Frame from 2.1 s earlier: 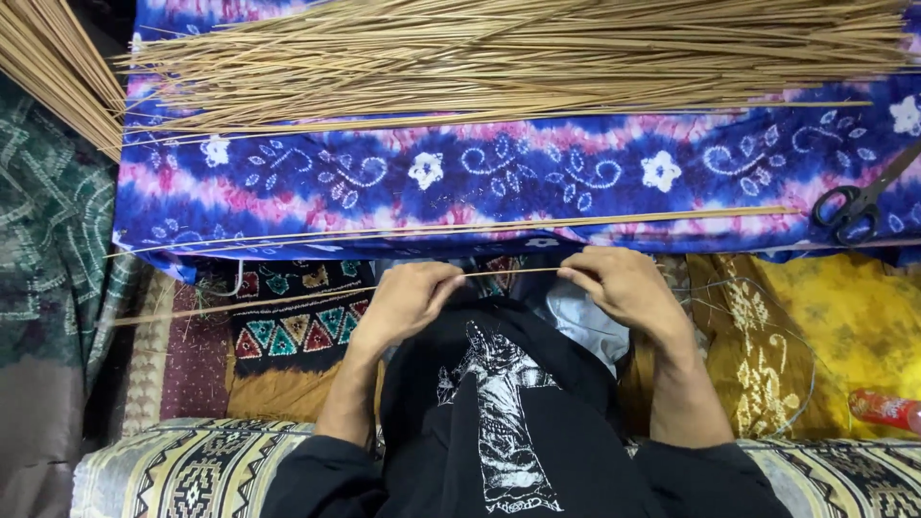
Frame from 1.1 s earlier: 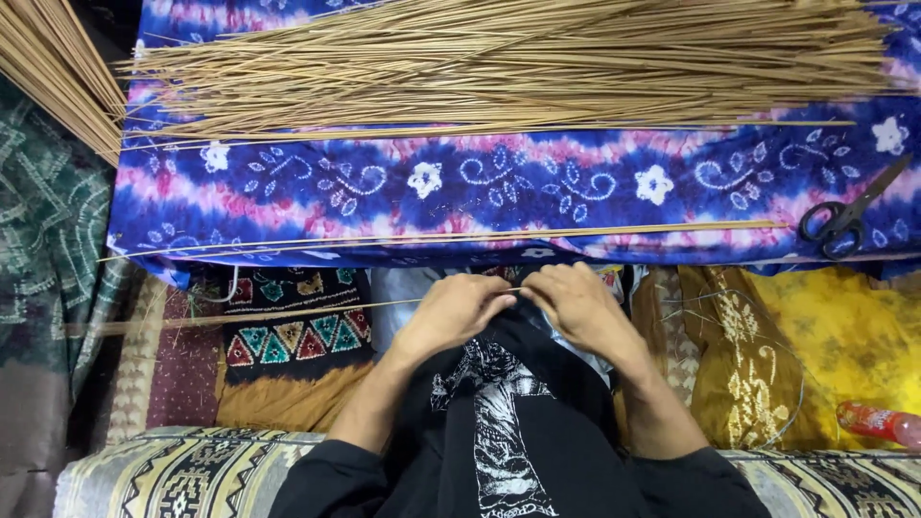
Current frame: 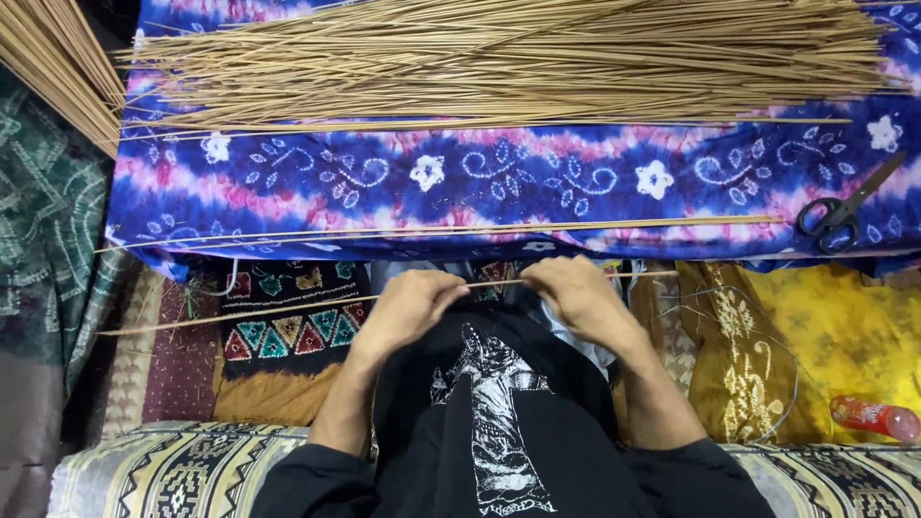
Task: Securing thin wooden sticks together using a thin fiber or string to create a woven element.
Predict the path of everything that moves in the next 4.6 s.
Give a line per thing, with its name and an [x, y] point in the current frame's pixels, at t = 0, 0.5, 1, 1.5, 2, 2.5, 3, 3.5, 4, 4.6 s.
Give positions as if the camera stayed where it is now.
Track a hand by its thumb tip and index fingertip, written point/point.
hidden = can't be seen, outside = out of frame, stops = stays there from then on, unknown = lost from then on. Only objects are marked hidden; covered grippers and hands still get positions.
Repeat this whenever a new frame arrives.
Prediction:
thin wooden stick: [381, 296] [459, 281] [495, 290] [517, 250] [516, 269] [570, 277] [506, 255] [492, 211] [466, 188] [480, 191]
left hand: [465, 289]/[469, 292] [447, 286]/[453, 292] [486, 297]/[485, 296] [439, 266]/[434, 273] [442, 277]/[444, 281] [476, 287]/[478, 285] [428, 272]/[433, 271] [439, 244]/[445, 240] [391, 214]/[395, 211] [413, 219]/[418, 217]
right hand: [532, 288]/[527, 285] [534, 285]/[530, 283] [509, 300]/[503, 297] [574, 264]/[568, 261] [546, 281]/[537, 279] [528, 284]/[518, 285] [562, 266]/[553, 264] [518, 244]/[513, 236] [547, 217]/[548, 211] [578, 216]/[571, 214]

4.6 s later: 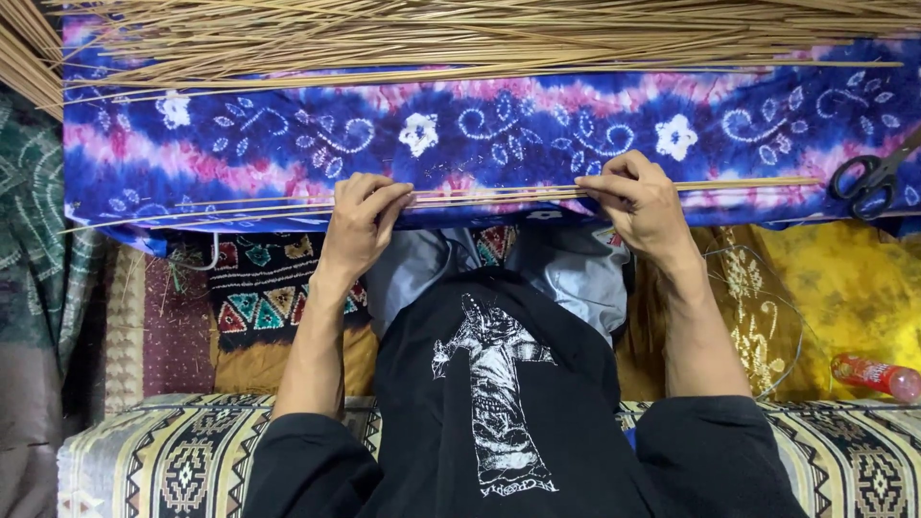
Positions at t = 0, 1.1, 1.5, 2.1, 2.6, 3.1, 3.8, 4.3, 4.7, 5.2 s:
thin wooden stick: [486, 190] [484, 197] [504, 202] stops
thin wooden stick: hidden hidden hidden hidden [410, 91] [376, 46] [326, 170] [340, 244] [321, 292] [287, 313]
left hand: [407, 195]/[412, 192] [417, 192]/[414, 183] [434, 159]/[429, 148] [430, 112]/[431, 106] [427, 92]/[426, 92] [442, 44]/[445, 36] [435, 170]/[430, 170] [461, 252]/[457, 252] [449, 289]/[448, 288] [483, 296]/[481, 295]
right hand: [590, 185]/[582, 183] [581, 186]/[581, 177] [588, 154]/[588, 145] [559, 134]/[565, 129] [570, 106]/[575, 98] [566, 43]/[570, 31] [556, 161]/[556, 157] [562, 259]/[542, 254] [569, 286]/[558, 285] [551, 297]/[548, 292]

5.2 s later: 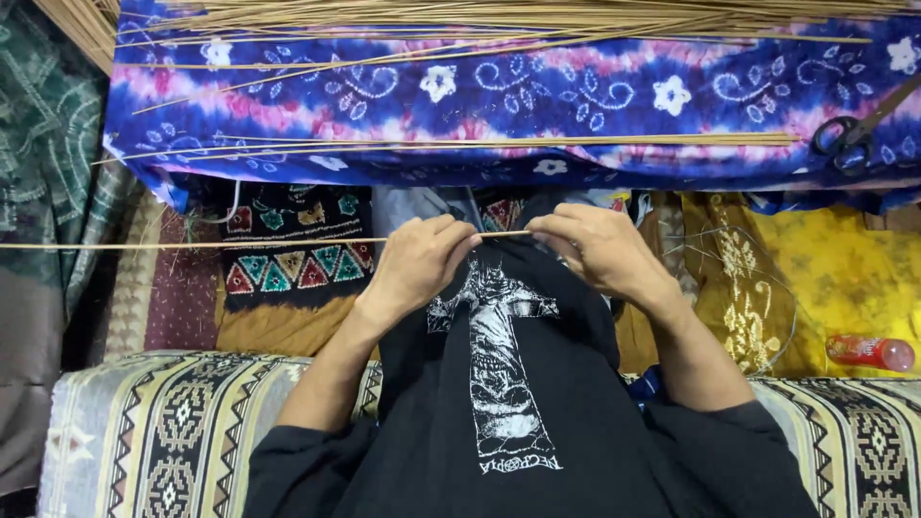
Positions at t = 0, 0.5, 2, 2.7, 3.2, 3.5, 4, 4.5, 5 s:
thin wooden stick: [295, 243] [302, 208] [318, 271] [327, 273] [322, 275] [314, 269] [318, 272] [311, 273] [309, 272]
left hand: [475, 236]/[474, 238] [508, 226]/[501, 229] [488, 258]/[498, 254] [494, 261]/[503, 254] [491, 263]/[500, 257] [476, 259]/[486, 254] stops
right hand: [538, 236]/[536, 233] [540, 233]/[534, 229] [524, 254]/[530, 258] [512, 258]/[522, 265] [522, 256]/[535, 263] [524, 251]/[536, 256] [518, 254]/[532, 260] [513, 252]/[532, 253] [522, 254]/[541, 255]

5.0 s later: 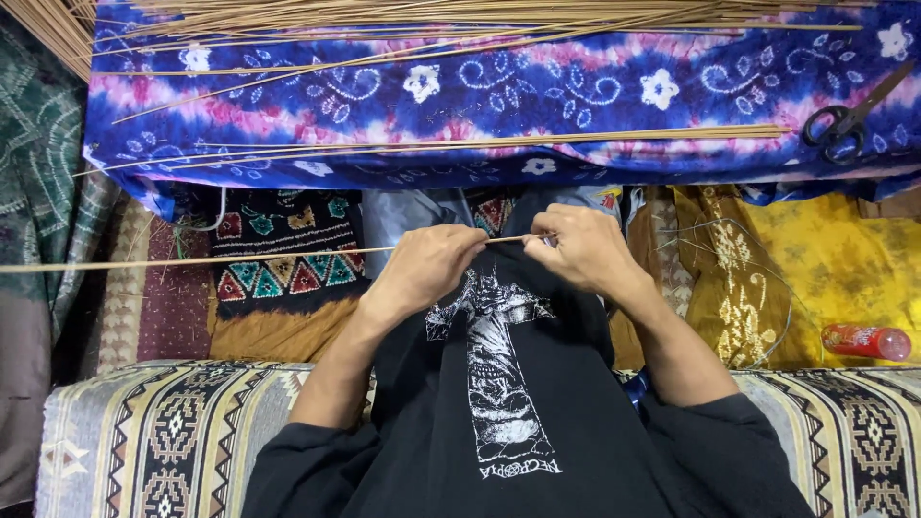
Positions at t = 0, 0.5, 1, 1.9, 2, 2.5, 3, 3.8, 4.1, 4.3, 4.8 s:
thin wooden stick: [305, 253] [302, 250] [303, 252] [311, 258] [308, 255] [311, 264] [342, 266] [320, 243] [324, 232] [330, 241] [349, 239]
left hand: [476, 246]/[486, 241] [476, 245]/[484, 243] [478, 244]/[484, 243] [484, 245]/[494, 241] [481, 243]/[491, 238] [482, 246]/[491, 242] [493, 249]/[502, 243] [512, 287]/[517, 270] unknown
right hand: [523, 238]/[542, 241] [511, 242]/[530, 244] [511, 240]/[530, 242] [514, 241]/[538, 248] [517, 237]/[543, 245] [532, 235]/[552, 245] [542, 237]/[558, 247] [532, 251]/[534, 254] [530, 247]/[538, 252] [526, 252]/[538, 255] [528, 255]/[539, 257]

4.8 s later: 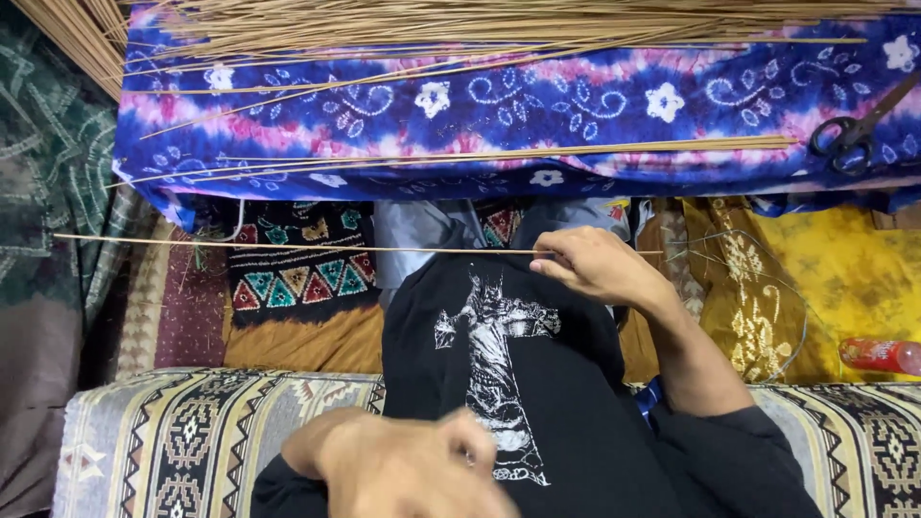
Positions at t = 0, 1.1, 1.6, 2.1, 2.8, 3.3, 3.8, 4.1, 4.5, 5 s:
thin wooden stick: [360, 249] [320, 274] [319, 277] [327, 256] [347, 265] [357, 263] [337, 258] [374, 267] [359, 267] [340, 263]
right hand: [534, 264]/[545, 266] [532, 250]/[540, 259] [529, 249]/[537, 256] [563, 232]/[567, 241] [523, 245]/[539, 257] [528, 244]/[540, 255] [548, 237]/[561, 245] [508, 266]/[523, 269] [517, 256]/[542, 265] [517, 245]/[541, 256]

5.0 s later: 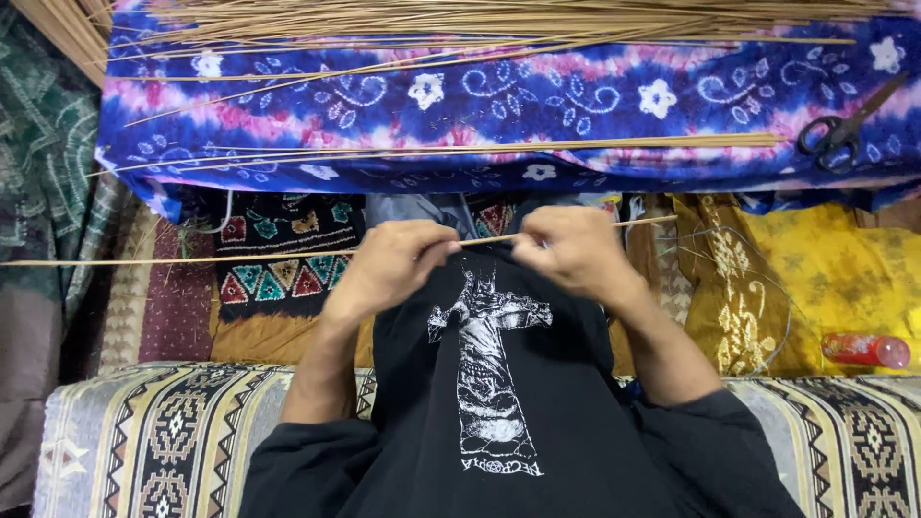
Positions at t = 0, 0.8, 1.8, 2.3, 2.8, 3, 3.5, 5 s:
thin wooden stick: [337, 253] [393, 244] [315, 253] [312, 258] [311, 261] [309, 258] [312, 264] [308, 273]
left hand: [454, 244]/[460, 245] [447, 235]/[453, 235] [415, 240]/[420, 239] [437, 244]/[443, 243] [442, 240]/[448, 240] [437, 239]/[442, 239] [454, 244]/[460, 245] [477, 254]/[482, 250]
right hand: [515, 238]/[538, 250] [534, 233]/[560, 244] [548, 225]/[558, 236] [531, 234]/[543, 246] [548, 224]/[559, 237] [542, 227]/[554, 238] [542, 232]/[550, 241] [533, 243]/[531, 255]

